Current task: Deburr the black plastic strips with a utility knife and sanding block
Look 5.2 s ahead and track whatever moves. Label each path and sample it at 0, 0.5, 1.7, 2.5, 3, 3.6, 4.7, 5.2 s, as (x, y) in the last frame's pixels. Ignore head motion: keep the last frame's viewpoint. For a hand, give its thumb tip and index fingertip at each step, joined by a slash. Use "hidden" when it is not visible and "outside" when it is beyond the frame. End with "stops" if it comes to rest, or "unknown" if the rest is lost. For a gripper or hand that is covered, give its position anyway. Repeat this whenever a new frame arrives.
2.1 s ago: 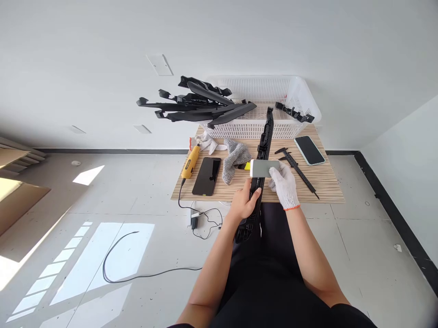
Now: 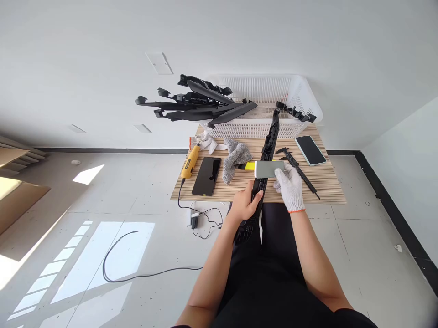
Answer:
long black plastic strip: (262, 176) (262, 175) (262, 174) (258, 171) (259, 170) (261, 165) (259, 159) (256, 156)
gray and white sanding block: (270, 169) (269, 170) (279, 165) (277, 175) (269, 191) (262, 195) (262, 185) (270, 177)
left hand: (260, 191)/(258, 187) (260, 191)/(257, 186) (260, 190)/(257, 188) (257, 188)/(256, 185) (251, 188)/(253, 178) (256, 185)/(255, 175) (256, 186)/(256, 176) (253, 183)/(253, 175)
right hand: (281, 165)/(282, 163) (279, 166)/(280, 163) (285, 165)/(292, 157) (279, 179)/(275, 174) (273, 181)/(271, 166) (261, 188)/(265, 171) (257, 194)/(266, 164) (265, 181)/(270, 164)

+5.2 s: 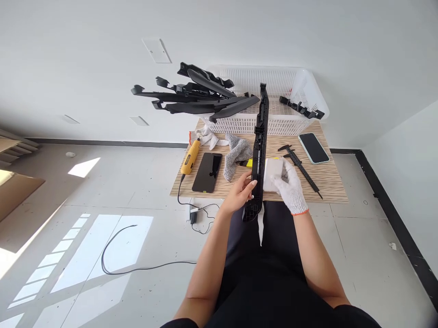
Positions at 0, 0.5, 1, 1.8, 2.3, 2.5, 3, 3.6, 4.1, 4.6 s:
gray and white sanding block: (273, 175) (276, 173) (277, 171) (272, 177) (272, 178) (275, 175) (274, 178) (265, 187) (264, 187) (267, 184)
right hand: (268, 179)/(274, 161) (269, 177)/(274, 168) (270, 175)/(274, 168) (269, 179)/(271, 171) (269, 178)/(272, 172) (271, 176)/(273, 172) (270, 177)/(272, 175) stops

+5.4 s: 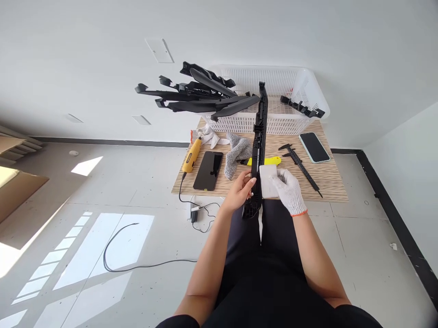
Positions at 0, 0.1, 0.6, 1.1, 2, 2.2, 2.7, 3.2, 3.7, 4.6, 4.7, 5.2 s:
gray and white sanding block: (270, 181) (274, 176) (275, 176) (273, 174) (286, 168) (281, 171) (281, 178) (271, 173) (269, 175) (271, 177) (265, 181) (264, 181)
right hand: (272, 173)/(272, 173) (273, 173)/(273, 173) (274, 172)/(273, 172) (272, 173)/(272, 173) (293, 169)/(289, 165) (290, 170)/(284, 167) (294, 174)/(286, 173) (271, 178)/(275, 176) (270, 177)/(275, 177) (268, 179)/(279, 184) stops

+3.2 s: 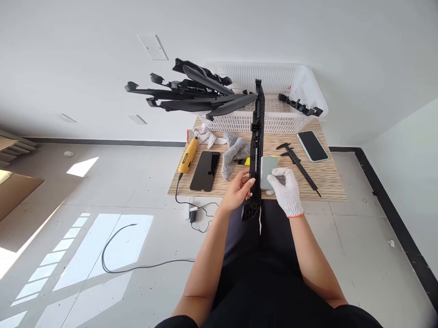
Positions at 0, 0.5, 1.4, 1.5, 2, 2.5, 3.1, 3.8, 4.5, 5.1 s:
gray and white sanding block: (269, 173) (267, 176) (269, 177) (263, 181) (263, 181) (262, 180) (267, 175) (264, 178) (262, 180) (268, 177)
right hand: (269, 178)/(273, 176) (268, 178)/(274, 177) (266, 180)/(277, 184) stops

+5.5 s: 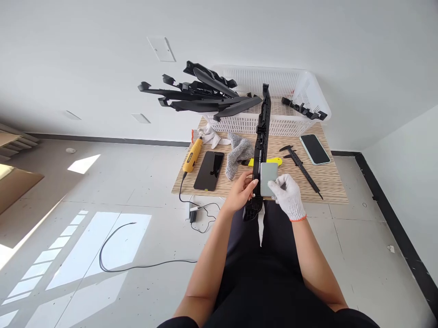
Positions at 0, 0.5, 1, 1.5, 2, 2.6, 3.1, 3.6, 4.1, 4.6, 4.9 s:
long black plastic strip: (261, 152) (261, 151) (261, 140) (270, 136) (279, 127) (278, 121) (275, 127) stops
gray and white sanding block: (269, 179) (267, 176) (269, 164) (275, 163) (283, 163) (274, 180) (268, 183) (267, 189) (274, 184) (269, 185) (268, 184)
left hand: (257, 179)/(256, 173) (262, 184)/(258, 173) (270, 211)/(264, 171) (266, 206)/(262, 172) (266, 192)/(262, 182) (268, 188)/(265, 175) (263, 193)/(264, 181) stops
right hand: (270, 179)/(280, 186) (268, 176)/(278, 184) (272, 165)/(280, 173) (278, 163)/(280, 161) (279, 171)/(286, 160) (281, 173)/(280, 172) (275, 176)/(277, 166) (273, 181)/(277, 169) (277, 179)/(281, 168) (274, 179)/(278, 168) (274, 179)/(277, 167)

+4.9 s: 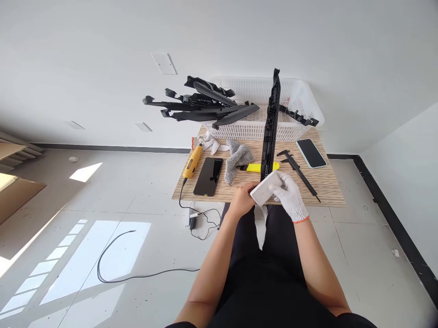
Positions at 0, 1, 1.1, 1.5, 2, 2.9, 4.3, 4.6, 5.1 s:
long black plastic strip: (270, 133) (267, 132) (266, 132) (266, 132) (267, 132) (267, 132) (262, 135) stops
gray and white sanding block: (266, 189) (265, 186) (265, 187) (276, 175) (272, 186) (268, 190) (270, 179) stops
right hand: (271, 183)/(274, 172) (274, 184)/(273, 183) (275, 183)/(274, 183) (277, 184)/(281, 169) (275, 190)/(277, 194) (273, 187)/(272, 176) (275, 175)/(273, 165) stops

